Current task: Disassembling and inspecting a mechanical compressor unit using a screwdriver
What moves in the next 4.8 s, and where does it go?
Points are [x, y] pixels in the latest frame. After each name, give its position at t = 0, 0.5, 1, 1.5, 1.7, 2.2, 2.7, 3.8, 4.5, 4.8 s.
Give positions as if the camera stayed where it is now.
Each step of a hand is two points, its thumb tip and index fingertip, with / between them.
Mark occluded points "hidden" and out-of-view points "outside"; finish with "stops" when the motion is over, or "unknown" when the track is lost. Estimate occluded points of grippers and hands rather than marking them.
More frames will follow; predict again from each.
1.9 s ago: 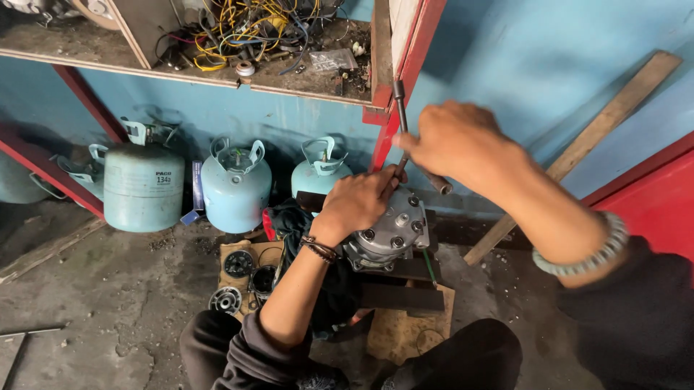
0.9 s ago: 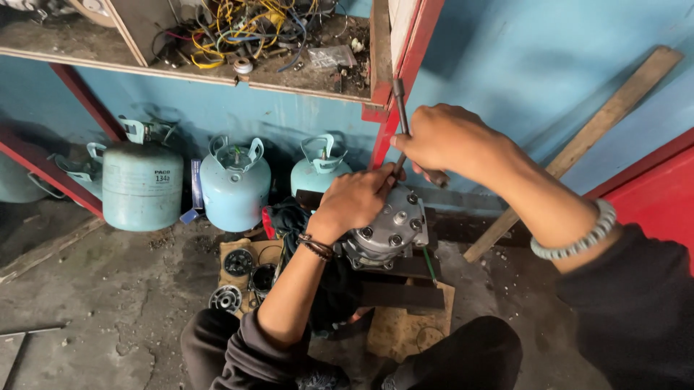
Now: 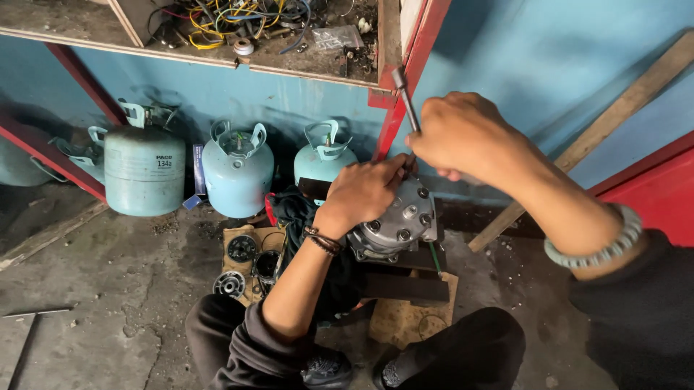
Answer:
left hand: [403, 174]/[408, 165] [407, 173]/[405, 173] [401, 174]/[402, 168] [398, 174]/[402, 167] [406, 173]/[401, 167] [404, 176]/[400, 179] [401, 174]/[402, 170] [400, 178]/[396, 170] [401, 174]/[397, 174] [401, 176]/[398, 177]
right hand: [417, 145]/[435, 164] [413, 131]/[443, 166] [433, 133]/[413, 112] [414, 149]/[445, 175] [405, 140]/[434, 165] [437, 139]/[411, 125] [413, 146]/[448, 157] [427, 141]/[430, 128] [411, 145]/[433, 166] [449, 138]/[415, 121]

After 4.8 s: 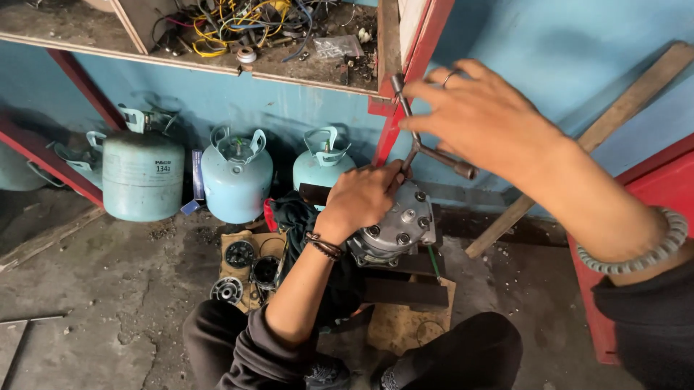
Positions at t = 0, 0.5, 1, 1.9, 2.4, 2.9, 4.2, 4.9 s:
Y-shaped metal socket wrench: [418, 144] [420, 151] [417, 150] [405, 149] [406, 156] [412, 156] [390, 159] [404, 141]
left hand: [401, 180]/[398, 181] [398, 184]/[388, 193] [364, 164]/[381, 144] [390, 219]/[368, 189] [385, 221]/[366, 189] [380, 216]/[364, 187] [380, 208]/[360, 185] [384, 212]/[361, 188]
right hand: [448, 143]/[415, 126] [420, 159]/[446, 152] [413, 164]/[422, 148] [395, 161]/[404, 157] [403, 168]/[407, 164] [429, 169]/[392, 163] [361, 151]/[397, 161] [369, 161]/[406, 160]

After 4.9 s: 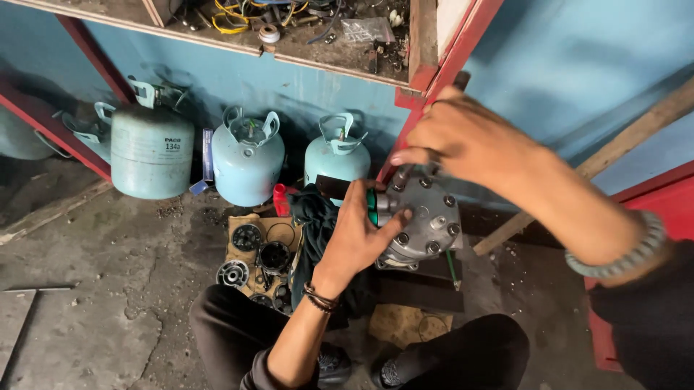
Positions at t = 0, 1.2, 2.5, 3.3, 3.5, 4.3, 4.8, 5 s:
Y-shaped metal socket wrench: [439, 146] [442, 219] [424, 208] [483, 235] [478, 234] [476, 237] [473, 236] [479, 226]
silver compressor with green port caps: [418, 221] [406, 226] [406, 234] [415, 225] [412, 224] stops
left hand: [410, 220]/[385, 191] [402, 208]/[384, 186] [394, 203]/[384, 188] stops
right hand: [399, 165]/[438, 166] [418, 239]/[423, 215] [396, 220]/[416, 213] [470, 238]/[471, 240] [447, 252]/[455, 231] [435, 247]/[482, 245] [437, 243]/[476, 239] [434, 243]/[476, 233]

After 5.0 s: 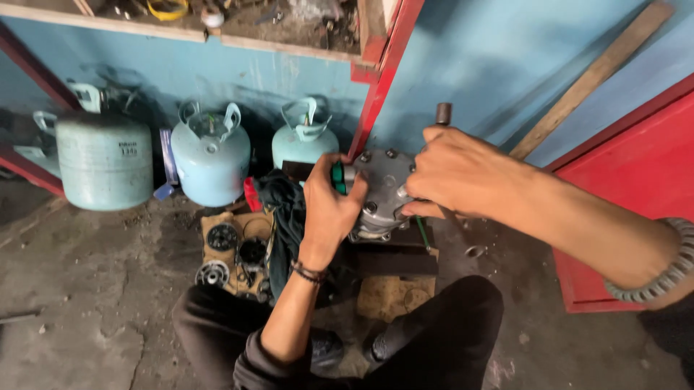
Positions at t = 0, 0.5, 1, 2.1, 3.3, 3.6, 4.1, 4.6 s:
Y-shaped metal socket wrench: [447, 190] [480, 177] [458, 177] [477, 170] [458, 148] [451, 151] [445, 139] [440, 135]
silver compressor with green port caps: [382, 193] [387, 193] [387, 193] [389, 196] [387, 196] [388, 194] [388, 192] [398, 200]
left hand: [364, 176]/[352, 165] [364, 180]/[352, 164] [368, 181]/[355, 166] [364, 181]/[354, 166] [368, 182]/[355, 167] [367, 184]/[354, 168] [368, 185]/[351, 167] [411, 182]/[398, 121]
right hand: [407, 210]/[444, 196] [460, 196]/[469, 181] [446, 201]/[447, 178] [439, 189]/[486, 181] [430, 175]/[461, 154] [427, 178]/[455, 159] [424, 156]/[452, 158] [429, 150]/[450, 162]

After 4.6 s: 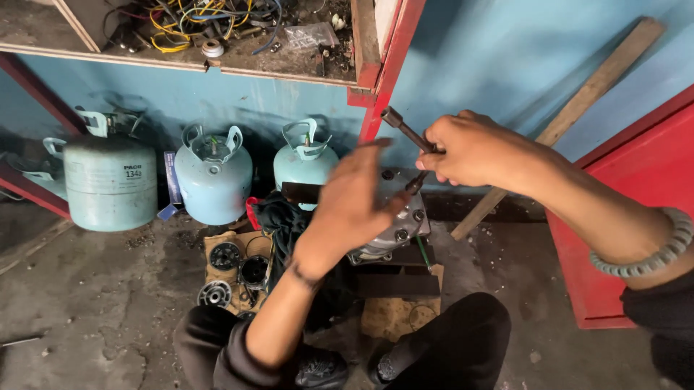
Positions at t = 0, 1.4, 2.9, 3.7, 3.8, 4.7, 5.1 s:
Y-shaped metal socket wrench: [432, 152] [464, 168] [446, 162] [434, 245] [425, 249] [404, 254] [431, 264]
left hand: [405, 198]/[390, 139] [416, 238]/[374, 165] [418, 238]/[375, 168] [422, 234]/[377, 158] [421, 230]/[378, 158] [425, 209]/[376, 159] [419, 217]/[379, 156]
right hand: [422, 166]/[443, 178] [443, 191]/[452, 177] [417, 180]/[444, 166] [431, 251]/[437, 223] [422, 252]/[427, 229] [411, 260]/[412, 240] [417, 255]/[427, 225]

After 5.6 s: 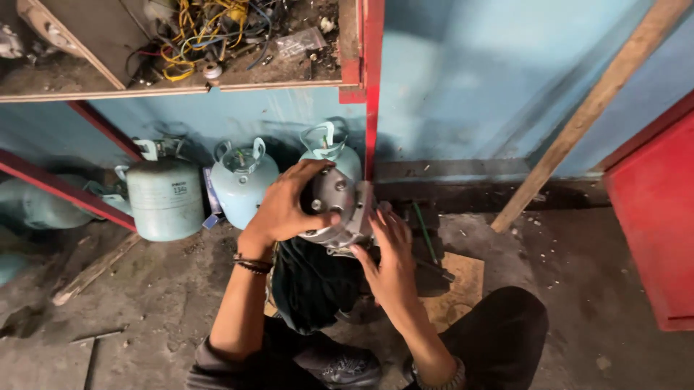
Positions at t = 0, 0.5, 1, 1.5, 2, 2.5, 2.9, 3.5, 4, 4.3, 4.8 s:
silver compressor with green port caps: [337, 208] [340, 201] [339, 200] [331, 198] [327, 200] [354, 207] [369, 201] [369, 219] [347, 211] [336, 213] [348, 226]
left hand: [338, 228]/[333, 168] [338, 214]/[335, 161] [342, 211]/[338, 158] [294, 166]/[309, 148] [266, 193]/[286, 173] [307, 201]/[306, 167] [335, 195]/[313, 172] [324, 218]/[331, 184] [323, 197]/[310, 168] [316, 204]/[300, 176] [337, 237]/[289, 188]
right hand: [349, 245]/[367, 212] [352, 238]/[369, 205] [336, 250]/[370, 199] [320, 241]/[361, 182] [318, 242]/[357, 187] [336, 248]/[373, 203] [354, 239]/[377, 200] [411, 207]/[392, 197] [376, 186]/[363, 196] [360, 182]/[356, 202] [363, 203]/[368, 211]

